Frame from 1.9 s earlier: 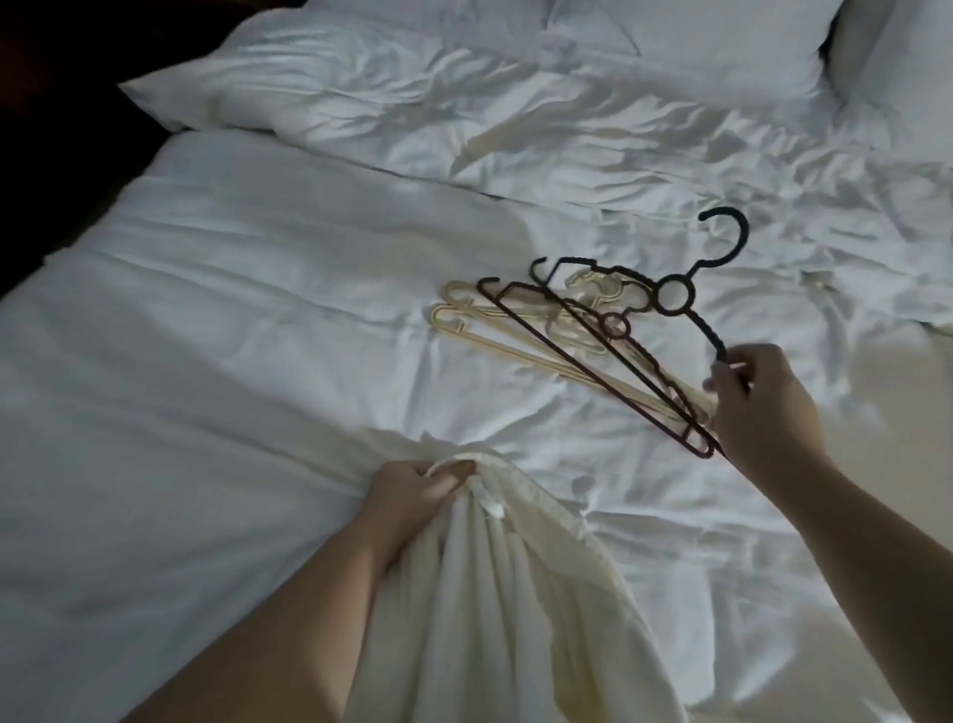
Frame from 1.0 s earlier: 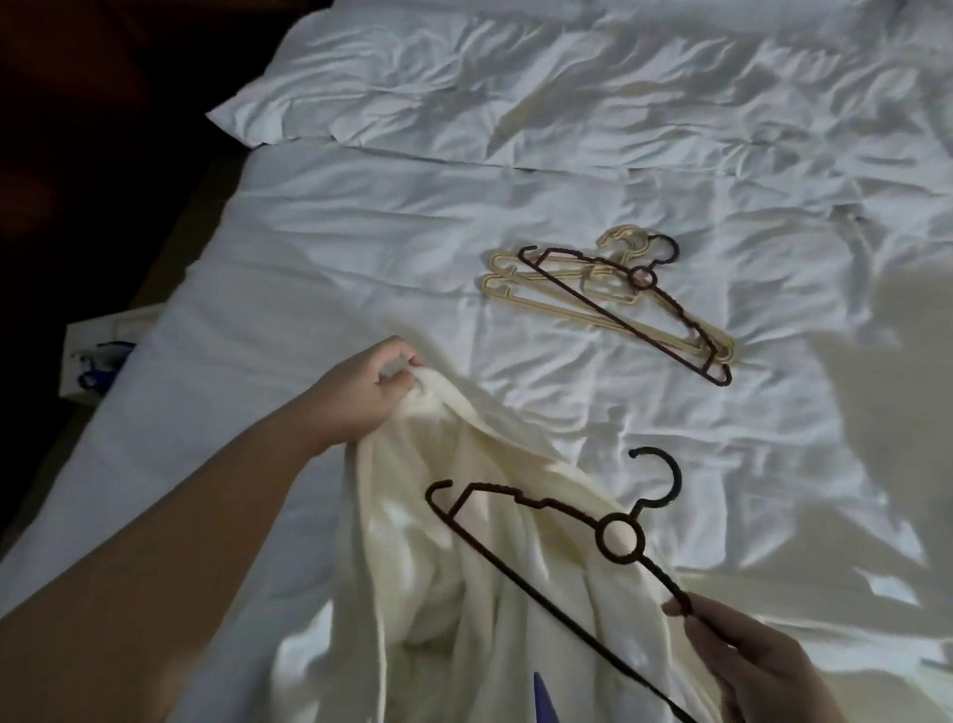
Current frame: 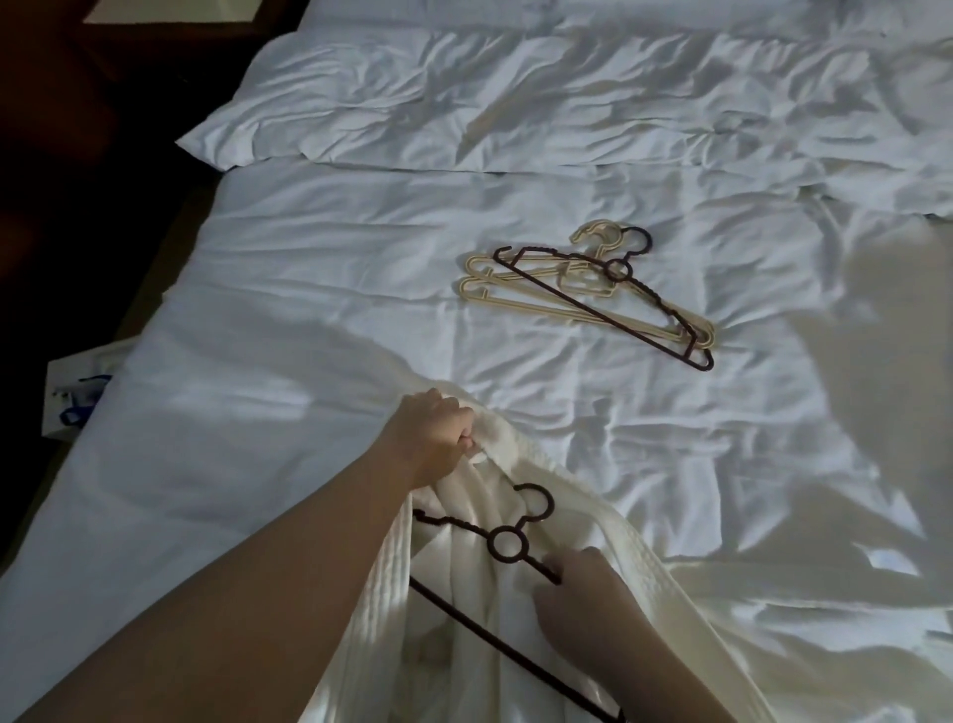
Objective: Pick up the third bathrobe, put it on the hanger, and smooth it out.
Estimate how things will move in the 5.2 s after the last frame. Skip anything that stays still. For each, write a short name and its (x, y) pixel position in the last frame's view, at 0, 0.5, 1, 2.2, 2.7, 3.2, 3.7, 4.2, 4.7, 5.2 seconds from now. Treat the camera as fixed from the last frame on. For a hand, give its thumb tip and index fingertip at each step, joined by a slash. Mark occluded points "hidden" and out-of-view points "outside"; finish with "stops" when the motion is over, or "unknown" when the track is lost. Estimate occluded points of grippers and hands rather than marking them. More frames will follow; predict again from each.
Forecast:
cream bathrobe: (484, 611) (493, 629) (480, 634) outside (509, 702) (524, 720) (550, 722) (524, 685) (669, 680) (584, 609)
dark brown plastic hanger: (496, 584) (490, 562) (477, 554) (506, 572) (531, 531) (531, 529) (561, 525) (492, 458) (546, 375) (580, 366)
left hand: (468, 436)/(454, 443) (486, 445)/(471, 454) (494, 408)/(504, 420) (528, 441)/(520, 468) (430, 447)/(384, 440) (427, 520)/(438, 534) (474, 526)/(449, 525) (364, 469)/(343, 467) (437, 402)/(439, 405) (515, 380)/(517, 380)
right hand: (548, 588)/(538, 591) (518, 488)/(517, 512) (517, 474)/(515, 480) (539, 541)/(586, 492) (544, 482)/(547, 501) (545, 484)/(543, 504) (594, 477)/(587, 491) (657, 555)/(673, 563) outside (760, 450)/(746, 383)

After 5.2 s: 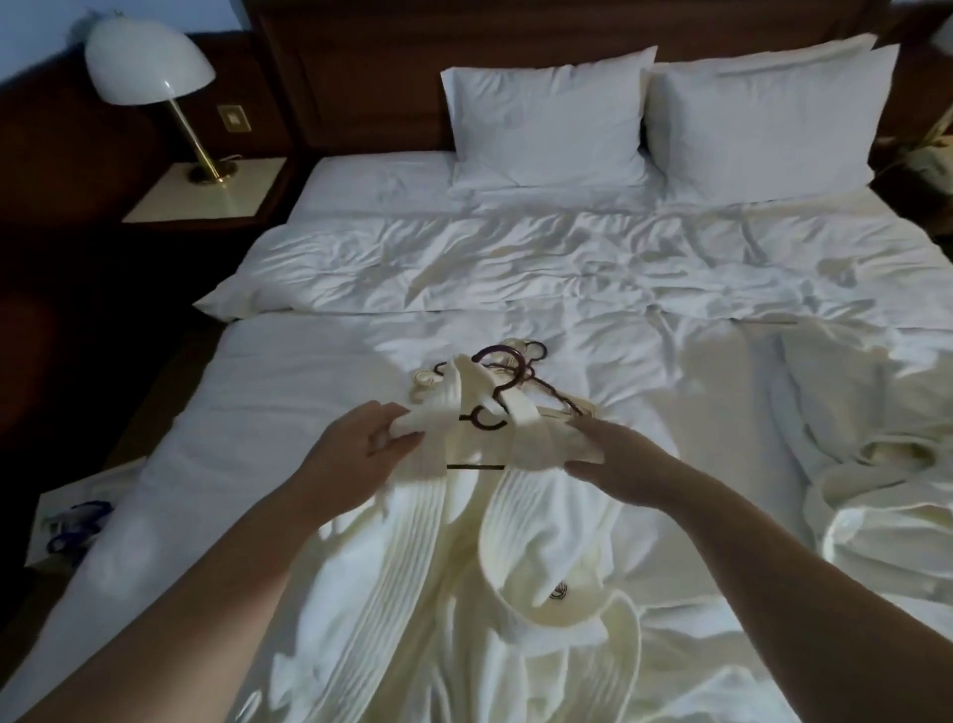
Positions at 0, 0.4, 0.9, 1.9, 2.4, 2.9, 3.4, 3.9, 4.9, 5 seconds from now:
cream bathrobe: (469, 574) (466, 531) (464, 562) (435, 635) (423, 672) (442, 717) (444, 718) outside outside outside
dark brown plastic hanger: (484, 438) (471, 401) (474, 438) stops
left hand: (418, 437)/(416, 436) (429, 390)/(398, 353) (466, 672)/(458, 705) outside outside outside outside outside outside outside
right hand: (568, 469)/(562, 433) (541, 399)/(562, 362) (564, 661)/(598, 709) outside outside outside outside outside outside outside

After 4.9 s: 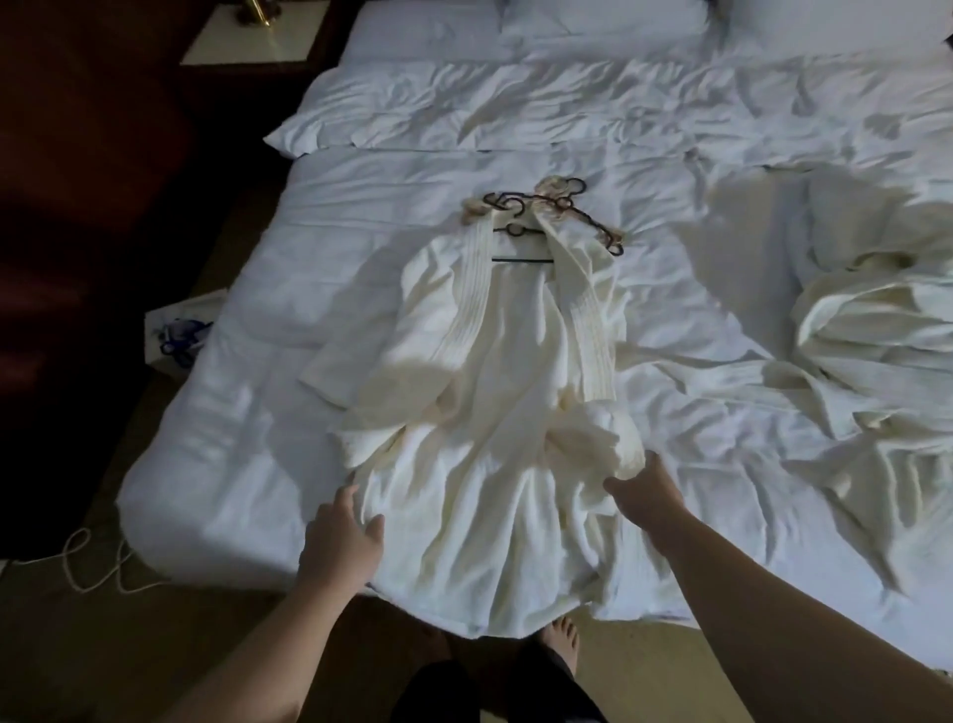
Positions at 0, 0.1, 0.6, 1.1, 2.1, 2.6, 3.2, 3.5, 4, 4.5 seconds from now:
cream bathrobe: (499, 410) (501, 406) (477, 397) (471, 396) (480, 409) (484, 424) (502, 408) (514, 400) (506, 406) (493, 401)
left hand: (383, 512)/(356, 483) (378, 478)/(354, 456) (341, 404)/(333, 418) (422, 571)/(421, 515) (389, 522)/(386, 540) (331, 626)/(309, 610) (642, 486)/(588, 487) (534, 501)/(552, 487) (490, 492)/(487, 500) (451, 499)/(453, 506)
right hand: (605, 482)/(637, 460) (606, 487)/(633, 471) (583, 478)/(584, 491) (434, 452)/(454, 452) (481, 439)/(484, 432) (515, 457)/(515, 441) (616, 536)/(616, 534) (596, 616)/(591, 619) (566, 447)/(585, 444) (552, 423)/(558, 425)

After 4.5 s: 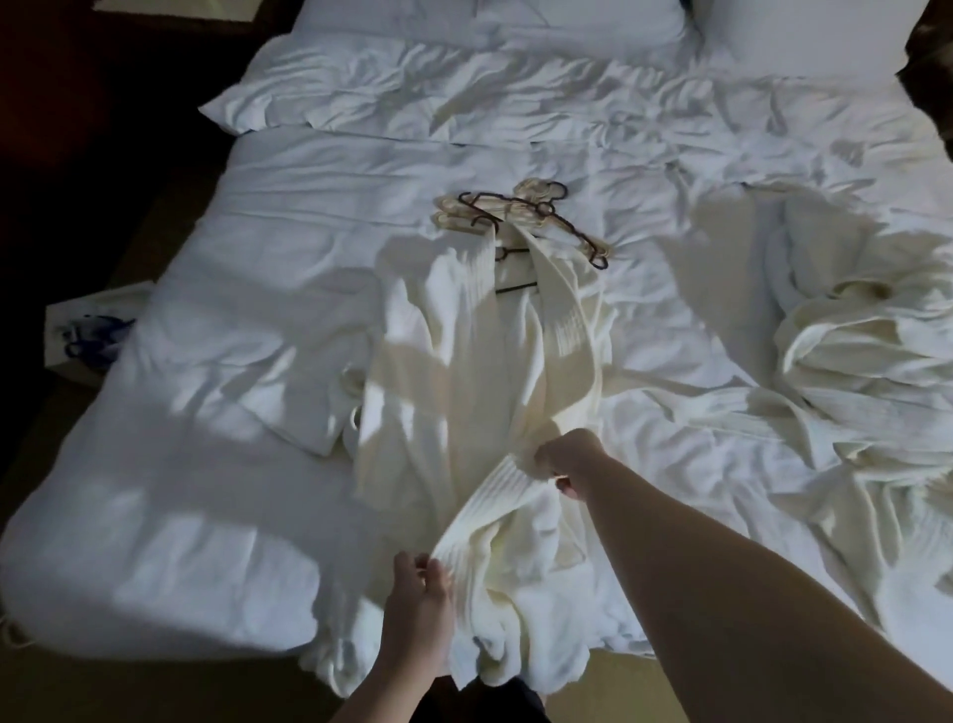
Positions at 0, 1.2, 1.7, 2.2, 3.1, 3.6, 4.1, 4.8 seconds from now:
cream bathrobe: (476, 440) (493, 365) (509, 363) (512, 368) (511, 373) (503, 365) (495, 365) (507, 364)
left hand: (429, 561)/(431, 568) (508, 381)/(475, 377) (519, 391)/(499, 392) (514, 404)/(511, 396) (366, 359)/(355, 368) (303, 365)/(286, 381) (171, 268)/(139, 264) (456, 294)/(443, 287)
right hand: (542, 464)/(549, 467) (590, 367)/(597, 368) (739, 281)/(737, 281) (695, 321)/(699, 323) (427, 341)/(438, 330) (408, 357)/(429, 350) (487, 279)/(487, 268) (560, 276)/(565, 273)

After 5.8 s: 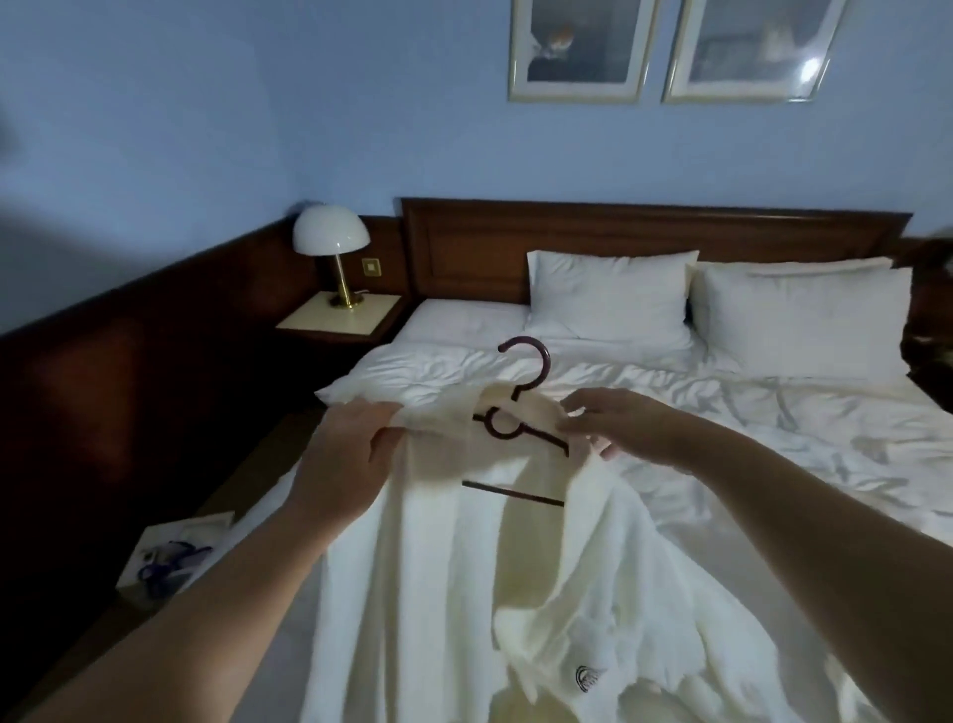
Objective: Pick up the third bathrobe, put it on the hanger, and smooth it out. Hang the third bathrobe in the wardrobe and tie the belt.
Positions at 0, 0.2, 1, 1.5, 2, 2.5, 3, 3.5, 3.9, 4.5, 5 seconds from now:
cream bathrobe: (491, 581) (457, 575) hidden hidden hidden hidden hidden hidden hidden hidden hidden
dark brown plastic hanger: (503, 453) (436, 403) hidden hidden hidden hidden hidden hidden hidden hidden hidden
left hand: (393, 422)/(401, 416) (281, 377)/(301, 369) unknown
right hand: (558, 419)/(554, 416) (588, 461)/(567, 441) unknown

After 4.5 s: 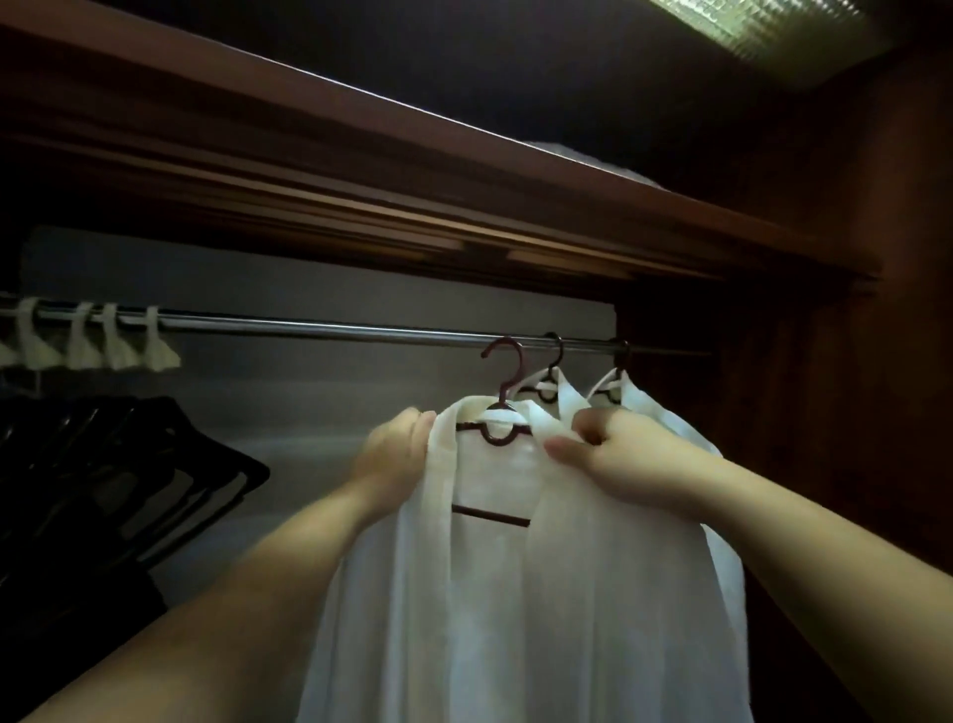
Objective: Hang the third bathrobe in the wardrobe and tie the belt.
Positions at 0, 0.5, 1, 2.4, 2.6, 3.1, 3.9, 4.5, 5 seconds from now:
cream bathrobe: (521, 574) (493, 493) (485, 518) (494, 571) (495, 589) (486, 641) (518, 599) (501, 578) (482, 603)
dark brown plastic hanger: (496, 465) (483, 401) (485, 411) (474, 462) stops
left hand: (424, 413)/(421, 448) (438, 366)/(441, 385) (450, 380)/(450, 393) outside outside outside outside outside outside
right hand: (545, 430)/(589, 460) (511, 357)/(540, 400) (517, 389)/(508, 368) outside outside outside outside outside outside

